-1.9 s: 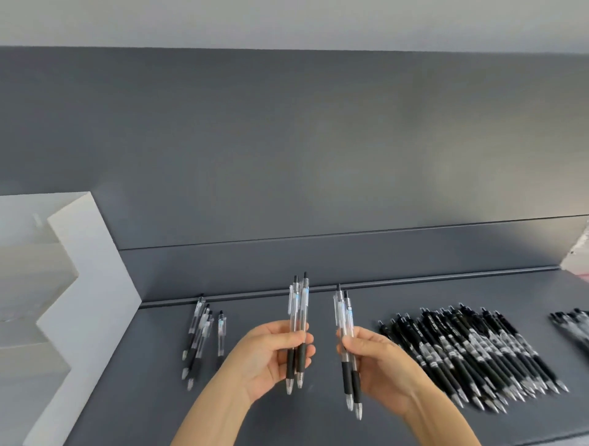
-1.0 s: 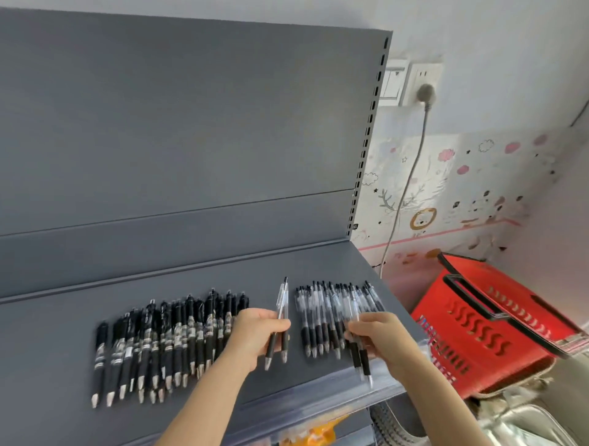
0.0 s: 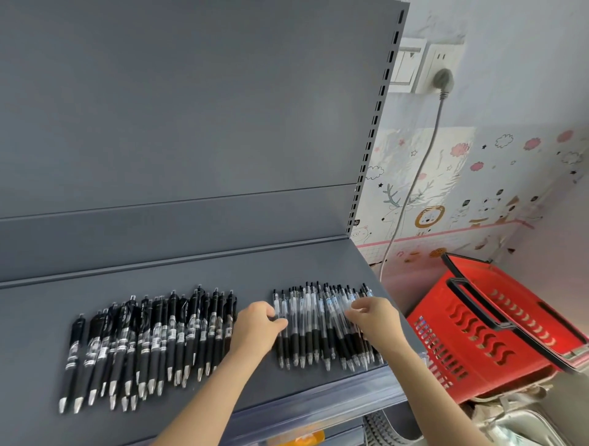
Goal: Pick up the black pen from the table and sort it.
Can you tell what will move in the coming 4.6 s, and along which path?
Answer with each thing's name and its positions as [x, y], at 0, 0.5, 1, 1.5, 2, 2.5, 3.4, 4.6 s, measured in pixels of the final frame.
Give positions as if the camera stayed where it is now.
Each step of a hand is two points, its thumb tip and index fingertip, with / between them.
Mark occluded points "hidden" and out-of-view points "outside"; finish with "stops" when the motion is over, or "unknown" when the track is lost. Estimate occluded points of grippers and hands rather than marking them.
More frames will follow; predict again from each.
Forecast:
small bunch of clear pens: outside outside outside outside outside outside outside [253, 336]
clear pen with black grip: outside outside outside outside outside outside outside [340, 346]
left hand: [281, 322]/[271, 317] [262, 310]/[262, 294] [149, 336]/[153, 312] outside outside outside outside [271, 334]/[274, 323]
right hand: [349, 309]/[348, 305] [346, 306]/[345, 292] [241, 326]/[250, 292] outside outside outside outside [333, 355]/[337, 357]

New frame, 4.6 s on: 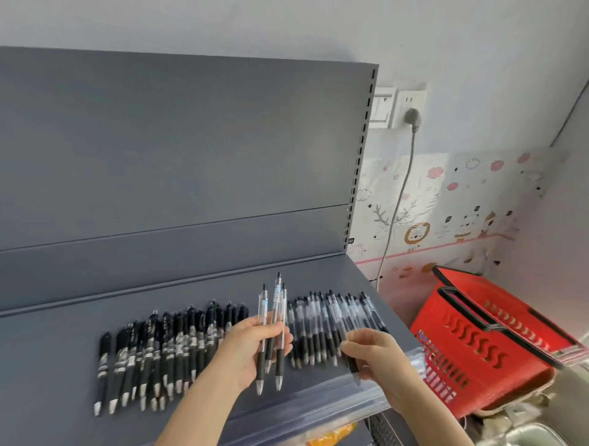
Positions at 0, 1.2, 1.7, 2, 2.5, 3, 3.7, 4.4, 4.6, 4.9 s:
small bunch of clear pens: [271, 333] [282, 309] [288, 313] [291, 317] [291, 325] [294, 328] [296, 327] [296, 327] [296, 327] hidden
clear pen with black grip: [280, 337] [344, 306] [340, 313] [340, 313] hidden hidden hidden hidden hidden hidden
clear pen with black grip: hidden [286, 301] [295, 303] [309, 302] [329, 320] [334, 325] hidden hidden hidden hidden
black click pen: hidden hidden hidden hidden hidden hidden hidden [93, 371] [103, 368] [111, 363]
left hand: [286, 330]/[288, 322] [296, 301]/[298, 299] [300, 310]/[306, 303] [303, 300]/[312, 297] [287, 313]/[289, 313] [295, 318]/[299, 322] [139, 392]/[142, 373] [89, 369]/[69, 390] [125, 361]/[109, 370] [124, 354]/[114, 350]
right hand: [340, 347]/[343, 348] [343, 309]/[352, 322] [326, 305]/[325, 313] [303, 315]/[304, 320] [334, 327]/[343, 336] [337, 327]/[340, 329] [262, 355]/[267, 331] [167, 348]/[185, 336] [161, 349]/[175, 346] [170, 346]/[175, 338]

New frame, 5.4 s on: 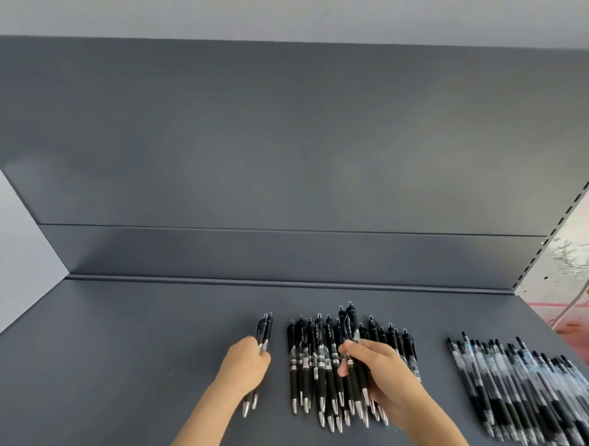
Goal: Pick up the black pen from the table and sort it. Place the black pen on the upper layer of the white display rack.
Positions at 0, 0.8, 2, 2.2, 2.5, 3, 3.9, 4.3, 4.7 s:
black click pen: [358, 359] [335, 353] outside outside outside outside outside stops
black click pen: [349, 360] [325, 362] outside outside outside outside outside outside outside
black click pen: [262, 359] [255, 369] outside outside outside outside outside outside outside
black click pen: [254, 365] [244, 386] outside outside outside outside outside outside outside
left hand: [262, 348]/[258, 358] [256, 373]/[269, 364] outside outside outside outside outside outside outside
right hand: [341, 344]/[334, 352] [314, 344]/[307, 353] outside outside outside outside outside outside outside

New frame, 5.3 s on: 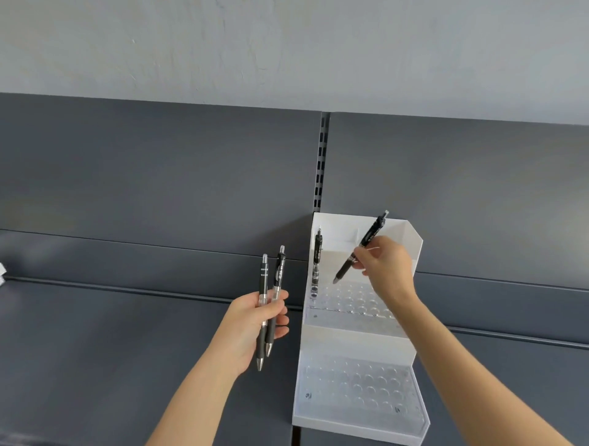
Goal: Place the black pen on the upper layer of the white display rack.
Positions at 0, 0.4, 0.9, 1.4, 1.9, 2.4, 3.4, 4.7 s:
black click pen: [361, 248] [327, 263] stops
black click pen: [275, 302] [276, 300] [283, 293] [300, 296] [363, 246] [338, 265] stops
black click pen: [262, 312] [261, 310] [269, 305] [284, 307] [269, 306] [276, 309] [378, 264] [348, 265]
left hand: [282, 303]/[290, 296] [282, 302]/[285, 291] [289, 296]/[292, 286] [306, 300]/[309, 293] [271, 293]/[289, 290] [278, 302]/[284, 293] [328, 306]/[327, 297] [364, 358]/[371, 336]
right hand: [357, 247]/[357, 250] [329, 261]/[330, 269] [330, 265]/[329, 270] [300, 270]/[300, 275] [368, 236]/[367, 236] [342, 255]/[345, 254] [385, 246]/[380, 249] [476, 376]/[469, 357]

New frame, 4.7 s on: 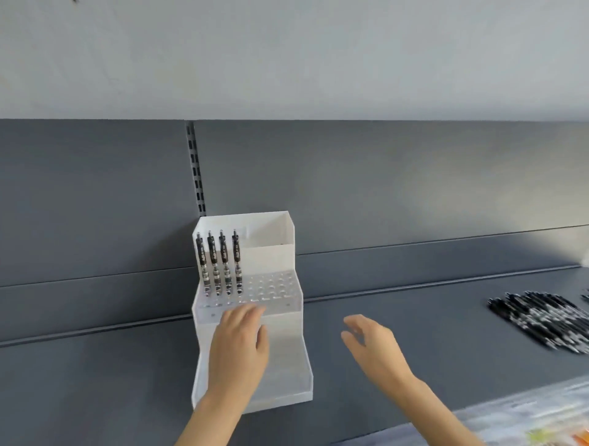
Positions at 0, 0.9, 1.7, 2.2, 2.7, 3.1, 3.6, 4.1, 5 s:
black click pen: hidden hidden hidden [565, 311] [588, 291] [565, 289] [511, 321] [394, 351] [284, 285]
black click pen: hidden hidden hidden hidden [575, 296] [555, 295] [504, 332] [377, 351] [246, 327]
black click pen: hidden hidden hidden [511, 323] [528, 309] [536, 307] [474, 350] [359, 368] [227, 324]
black click pen: hidden hidden hidden [510, 328] [525, 313] [538, 317] [477, 363] [359, 385] [220, 337]
left hand: [257, 340]/[261, 319] [537, 358]/[521, 342] [526, 318]/[512, 325] [515, 327]/[503, 324] [531, 302]/[528, 308] [539, 307]/[540, 303] [474, 342]/[476, 335] [364, 349]/[369, 355] [242, 316]/[246, 316]
right hand: [345, 327]/[342, 314] outside [558, 319]/[556, 322] [556, 319]/[549, 320] [565, 300]/[568, 309] [556, 305]/[552, 319] [499, 335]/[490, 348] [376, 363]/[391, 380] [279, 298]/[282, 294]

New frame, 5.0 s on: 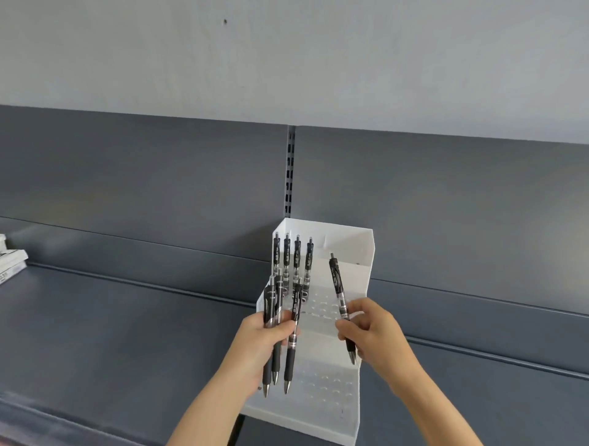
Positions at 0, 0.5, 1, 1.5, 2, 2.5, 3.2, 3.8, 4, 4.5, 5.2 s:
black click pen: [342, 308] [346, 260] [313, 270] stops
black click pen: [293, 338] [273, 324] [260, 318] [265, 314] [310, 302] [341, 260] [329, 273] [322, 273] stops
black click pen: [277, 328] [261, 316] [249, 307] [252, 305] [266, 307] [264, 317] [269, 306] [294, 316] [318, 302] [356, 260] [340, 275]
black click pen: [268, 338] [252, 325] [240, 317] [243, 314] [256, 318] [253, 327] [256, 317] [279, 328] [270, 316] [274, 306] [274, 306]
left hand: [293, 325]/[296, 327] [278, 315]/[279, 315] [265, 307]/[268, 304] [269, 305]/[271, 299] [283, 303]/[288, 301] [264, 315]/[267, 311] [273, 307]/[280, 302] [299, 314]/[304, 310] [288, 295]/[295, 298] [279, 301]/[284, 296] [284, 302]/[287, 294]
right hand: [335, 320]/[339, 316] [347, 274]/[339, 274] [322, 283]/[319, 294] [318, 279]/[316, 281] [315, 280]/[311, 292] [348, 253]/[347, 260] [334, 268]/[338, 267] [294, 293]/[300, 309] [324, 288]/[321, 295] [363, 250]/[354, 247] [343, 267]/[348, 270]

